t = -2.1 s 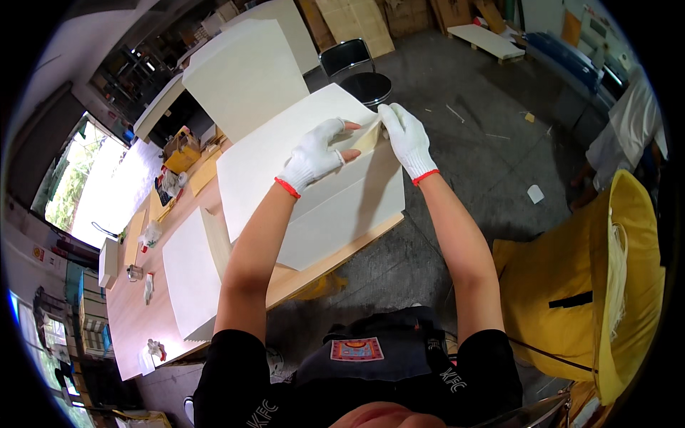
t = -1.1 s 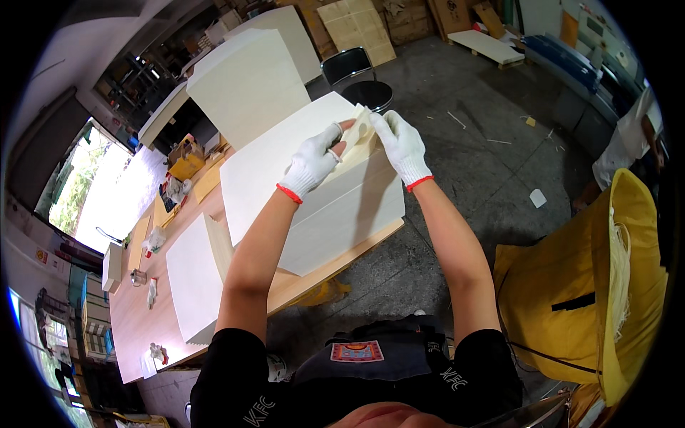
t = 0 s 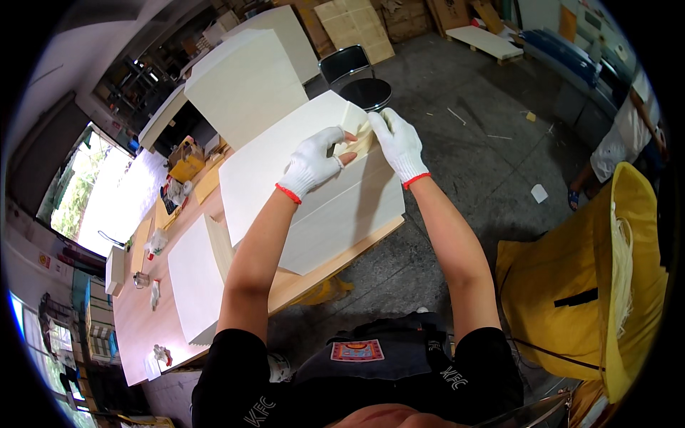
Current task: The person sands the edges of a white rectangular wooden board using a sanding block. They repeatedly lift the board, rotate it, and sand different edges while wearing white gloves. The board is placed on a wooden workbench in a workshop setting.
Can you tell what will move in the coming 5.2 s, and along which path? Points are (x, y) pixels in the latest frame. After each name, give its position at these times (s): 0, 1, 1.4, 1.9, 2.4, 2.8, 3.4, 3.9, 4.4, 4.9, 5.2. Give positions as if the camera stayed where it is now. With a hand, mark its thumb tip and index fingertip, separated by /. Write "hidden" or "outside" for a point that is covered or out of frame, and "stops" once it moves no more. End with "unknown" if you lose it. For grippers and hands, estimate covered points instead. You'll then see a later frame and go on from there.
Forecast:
left hand: (351, 156)/(350, 143) (352, 157)/(350, 141) (353, 161)/(352, 142) (344, 152)/(349, 138) (341, 144)/(350, 136) (357, 160)/(353, 145) (347, 149)/(352, 135) (352, 154)/(350, 140) (349, 154)/(351, 140) (354, 157)/(353, 140) (345, 162)/(360, 138)

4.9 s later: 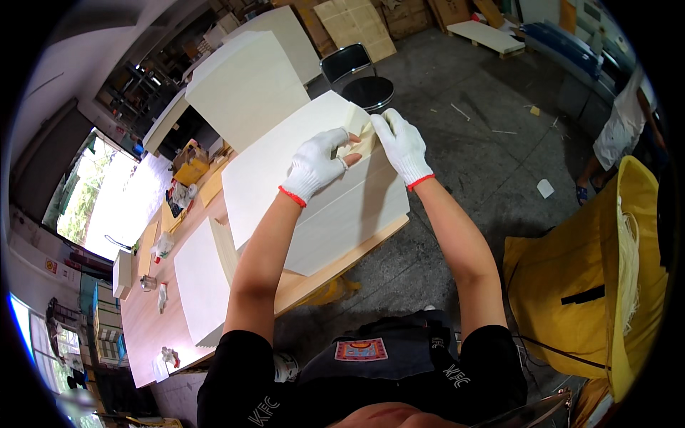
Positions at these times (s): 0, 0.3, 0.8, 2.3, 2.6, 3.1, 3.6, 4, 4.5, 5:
bundle of white paper sheets: (290, 156) (288, 156) (251, 133) (178, 260) (200, 267) (205, 283) stops
left hand: (356, 157)/(354, 140) (347, 162)/(361, 138) (253, 118)/(243, 123) (148, 287)/(129, 276) (188, 306)/(176, 295) (206, 342)/(202, 328) (208, 342)/(204, 335) stops
right hand: (374, 116)/(381, 126) (381, 114)/(388, 123) (279, 186)/(290, 160) (189, 249)/(181, 228) (212, 265)/(215, 251) (254, 306)/(242, 291) (253, 306)/(243, 299) stops

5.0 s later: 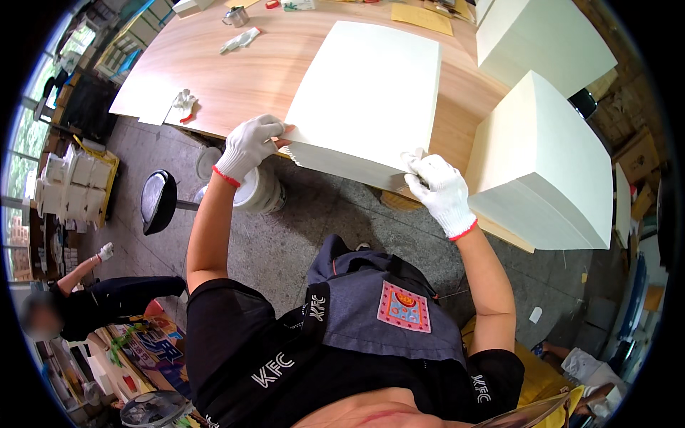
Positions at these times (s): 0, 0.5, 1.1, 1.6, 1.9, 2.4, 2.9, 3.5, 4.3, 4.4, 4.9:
bundle of white paper sheets: (369, 93) (369, 95) (386, 86) stops
left hand: (284, 143)/(282, 133) (281, 141)/(280, 136) (337, 108)/(344, 86) (582, 193)/(591, 190) (588, 191)/(592, 192) (591, 210)/(598, 203) stops
right hand: (412, 176)/(405, 159) (410, 180)/(403, 160) (423, 215)/(428, 189) (606, 236)/(597, 238) (606, 213)/(606, 216) (614, 219)/(599, 218) stops

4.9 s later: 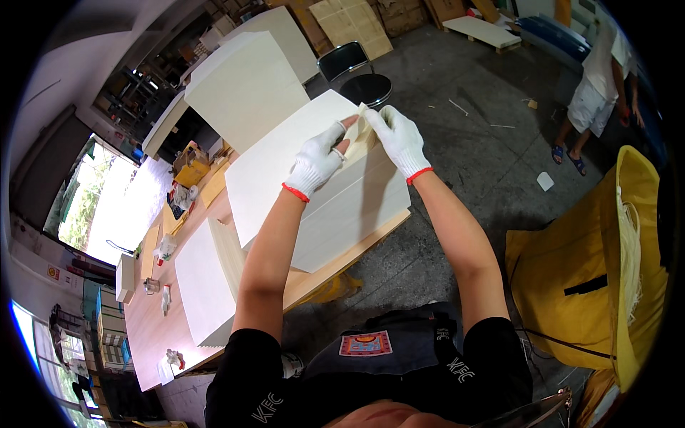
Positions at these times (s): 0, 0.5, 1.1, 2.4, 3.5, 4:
left hand: (348, 143)/(352, 132) (355, 151)/(353, 135) (358, 157)/(355, 142) (344, 142)/(354, 134) (356, 153)/(353, 137) (352, 153)/(356, 135)

